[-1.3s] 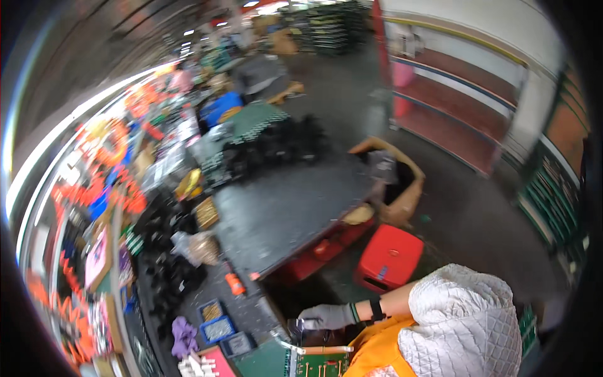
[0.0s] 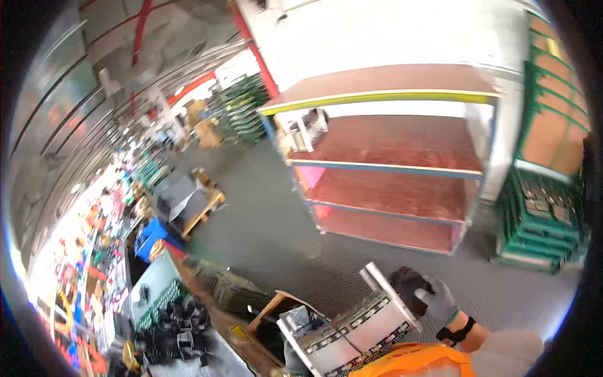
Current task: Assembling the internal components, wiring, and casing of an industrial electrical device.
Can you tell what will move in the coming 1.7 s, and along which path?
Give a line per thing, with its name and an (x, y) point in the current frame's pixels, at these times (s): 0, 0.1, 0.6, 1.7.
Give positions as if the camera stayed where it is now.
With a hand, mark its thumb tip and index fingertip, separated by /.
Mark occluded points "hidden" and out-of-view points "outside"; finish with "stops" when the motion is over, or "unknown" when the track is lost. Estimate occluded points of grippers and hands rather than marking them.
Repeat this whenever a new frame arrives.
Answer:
green circuit board assembly with heatsink and fans: (353, 325) (352, 297) (348, 191) (322, 160)
right hand: (416, 293)/(419, 280) (416, 256)/(418, 240) (383, 162)/(383, 156) (354, 144)/(352, 145)

